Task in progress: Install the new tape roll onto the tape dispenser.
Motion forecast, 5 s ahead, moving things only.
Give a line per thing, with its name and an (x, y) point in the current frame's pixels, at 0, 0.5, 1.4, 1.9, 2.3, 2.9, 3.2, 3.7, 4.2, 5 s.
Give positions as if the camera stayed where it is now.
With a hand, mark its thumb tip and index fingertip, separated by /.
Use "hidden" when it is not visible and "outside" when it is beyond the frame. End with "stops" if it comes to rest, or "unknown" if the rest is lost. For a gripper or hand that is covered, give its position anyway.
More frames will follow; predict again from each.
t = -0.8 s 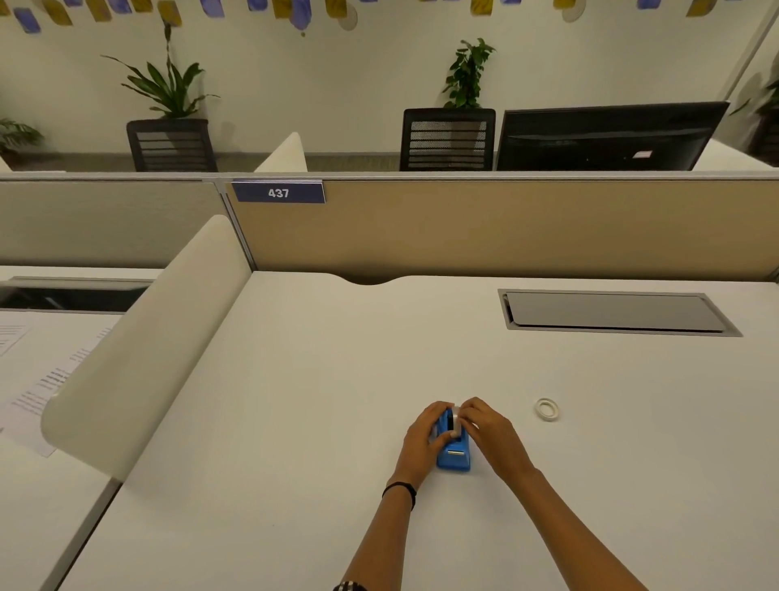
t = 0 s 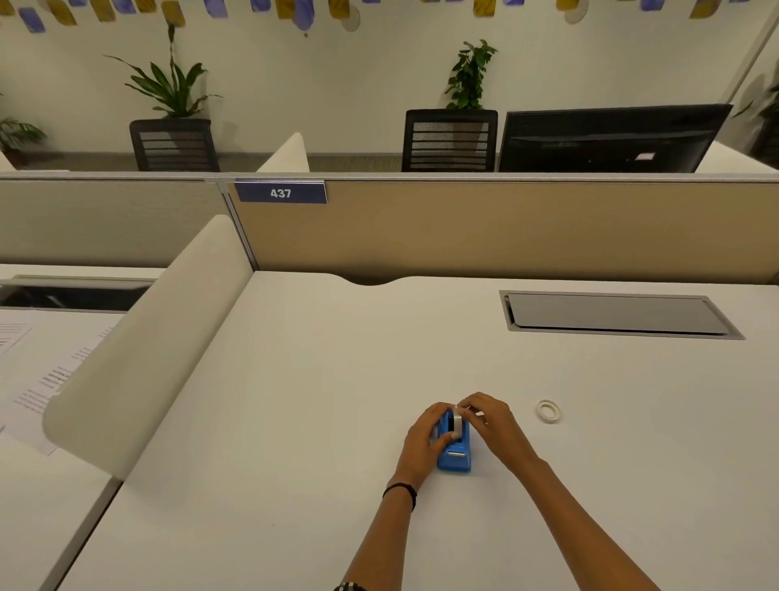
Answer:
right hand: (461, 409)/(458, 410) (458, 410)/(457, 413) (460, 406)/(459, 410) (460, 402)/(459, 409) (460, 396)/(459, 400) (458, 420)/(456, 420) (460, 427)/(460, 423) (456, 443)/(457, 437) (458, 476)/(457, 458) (455, 459)/(456, 450)

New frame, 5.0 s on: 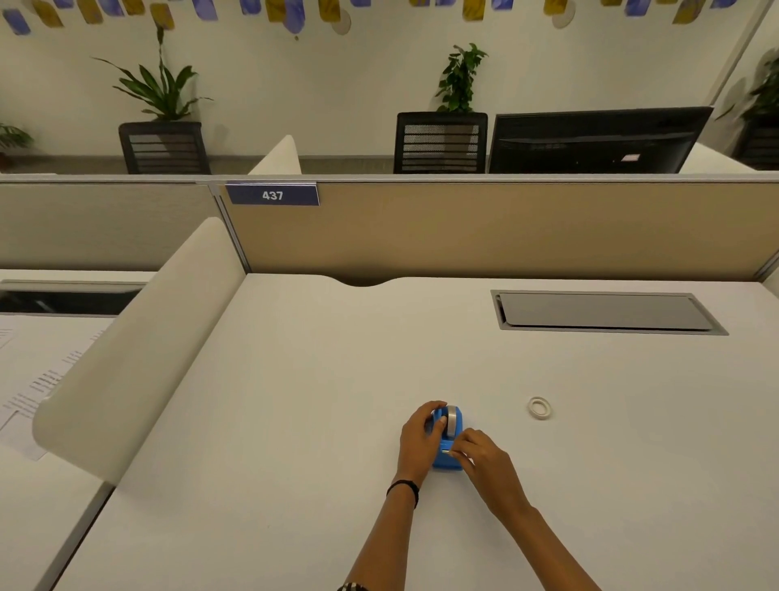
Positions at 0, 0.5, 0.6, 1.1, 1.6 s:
left hand: (442, 416)/(443, 403) (442, 417)/(445, 404) (442, 418)/(444, 404) (442, 417)/(444, 405) (429, 429)/(430, 408)
right hand: (448, 456)/(450, 448) (449, 466)/(451, 457) (445, 472)/(450, 463) (447, 457)/(452, 457) (454, 460)/(451, 451)

